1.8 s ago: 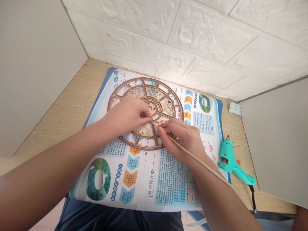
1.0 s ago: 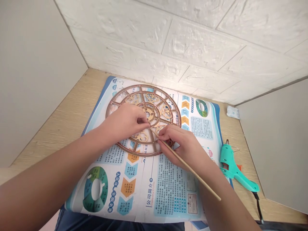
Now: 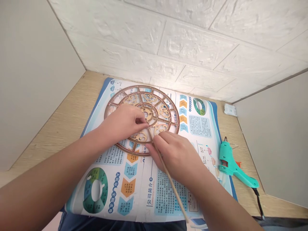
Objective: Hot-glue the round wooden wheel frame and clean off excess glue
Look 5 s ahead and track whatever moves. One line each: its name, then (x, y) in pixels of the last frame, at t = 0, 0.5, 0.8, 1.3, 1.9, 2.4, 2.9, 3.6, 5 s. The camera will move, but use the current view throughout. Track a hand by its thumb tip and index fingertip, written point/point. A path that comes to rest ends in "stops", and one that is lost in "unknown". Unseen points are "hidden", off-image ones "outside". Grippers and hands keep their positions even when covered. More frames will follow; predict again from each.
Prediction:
thin wooden stick: (168, 176) (164, 173) (153, 145) (155, 143) (157, 142) (147, 141) (146, 140) (147, 141) (150, 138)
left hand: (147, 124)/(144, 128) (146, 124)/(143, 128) (145, 125)/(140, 129) (141, 124)/(134, 128) (139, 125)/(134, 128) (139, 125)/(136, 127) (138, 124)/(136, 127) (140, 124)/(136, 127) (143, 124)/(140, 127)
right hand: (150, 142)/(156, 150) (166, 153)/(158, 160) (163, 152)/(155, 150) (160, 145)/(160, 154) (160, 143)/(161, 151) (154, 150)/(148, 152) (155, 151)/(146, 155) (156, 151)/(153, 162) (165, 156)/(157, 147)

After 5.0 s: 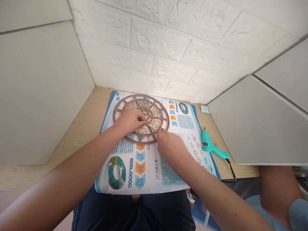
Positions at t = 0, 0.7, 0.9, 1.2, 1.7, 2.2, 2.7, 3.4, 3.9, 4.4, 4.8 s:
round wooden wheel frame: (142, 116) (142, 116) (142, 116) (142, 116) (142, 116) (142, 116) (142, 116) (142, 116) (145, 117) (152, 118) (151, 119)
thin wooden stick: (153, 132) (165, 125) (160, 121) (159, 122) (159, 121) (159, 121) (164, 114) (167, 116) (193, 114) (191, 115) (186, 117)
left hand: (146, 122)/(144, 124) (147, 114)/(151, 114) (149, 116)/(149, 119) (146, 118)/(146, 122) (146, 115)/(148, 118) (148, 116)/(150, 119) (144, 108)/(146, 110) (124, 98)/(117, 84) (129, 104)/(124, 96) (132, 100)/(128, 95) (130, 102)/(128, 98)
right hand: (165, 142)/(158, 138) (167, 124)/(163, 126) (162, 123)/(159, 126) (162, 125)/(158, 126) (164, 126)/(158, 124) (165, 125)/(158, 125) (167, 121)/(161, 120) (168, 120)/(164, 118) (170, 116)/(169, 119) (171, 118)/(170, 126) (166, 119)/(167, 128)

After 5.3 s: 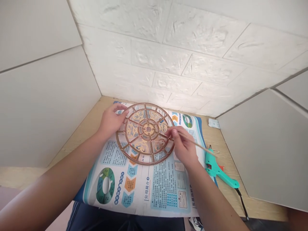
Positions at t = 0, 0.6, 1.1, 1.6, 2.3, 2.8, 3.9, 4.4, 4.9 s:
thin wooden stick: (195, 142) (177, 153) (175, 150) (174, 134) (174, 129) stops
teal hot glue gun: (215, 167) (215, 167) (215, 167) (215, 167) (215, 167) (214, 167) (171, 146) (170, 146) (168, 145)
left hand: (128, 111)/(126, 109) (135, 120)/(135, 111) (154, 142)/(154, 142) (148, 134)/(149, 130) (133, 124)/(136, 117) (134, 126)/(137, 118) (134, 123)/(134, 115) stops
right hand: (172, 131)/(167, 133) (159, 139)/(158, 140) (158, 139)/(157, 139) (179, 128)/(176, 123) (219, 112)/(219, 119) (220, 181)/(214, 170) (162, 149)/(161, 156) (161, 147)/(159, 152) (159, 148)/(160, 155)

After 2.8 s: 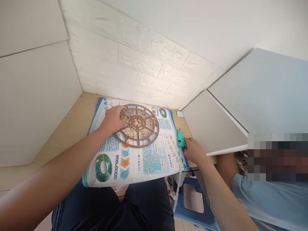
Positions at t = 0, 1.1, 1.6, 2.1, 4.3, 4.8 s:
teal hot glue gun: (182, 141) (153, 128) (152, 127) (151, 126) hidden hidden
right hand: (185, 147)/(181, 141) (149, 131)/(148, 137) stops

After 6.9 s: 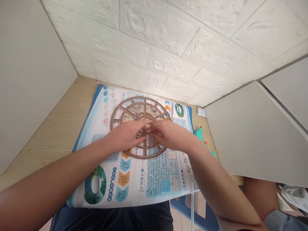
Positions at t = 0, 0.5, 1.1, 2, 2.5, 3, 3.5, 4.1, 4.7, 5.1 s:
left hand: (146, 136)/(152, 123) (147, 135)/(154, 115) (147, 135)/(153, 116) (146, 135)/(155, 120) (145, 134)/(153, 118) (145, 135)/(154, 118) (146, 137)/(153, 117) (145, 135)/(152, 119) (146, 136)/(154, 123) (146, 134)/(152, 120)
right hand: (155, 133)/(156, 139) (155, 132)/(157, 139) (151, 132)/(152, 139) (161, 130)/(156, 135) (155, 127)/(158, 134) (148, 134)/(151, 131) (147, 135)/(153, 126) (146, 137)/(154, 129) (148, 134)/(153, 125) (148, 137)/(151, 126)

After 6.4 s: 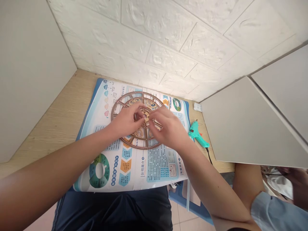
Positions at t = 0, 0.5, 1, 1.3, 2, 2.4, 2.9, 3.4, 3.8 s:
left hand: (144, 119)/(146, 109) (144, 117)/(145, 118) (144, 115)/(147, 119) (145, 116)/(149, 117) stops
right hand: (155, 119)/(152, 121) (151, 125)/(146, 128) (151, 126)/(146, 129) stops

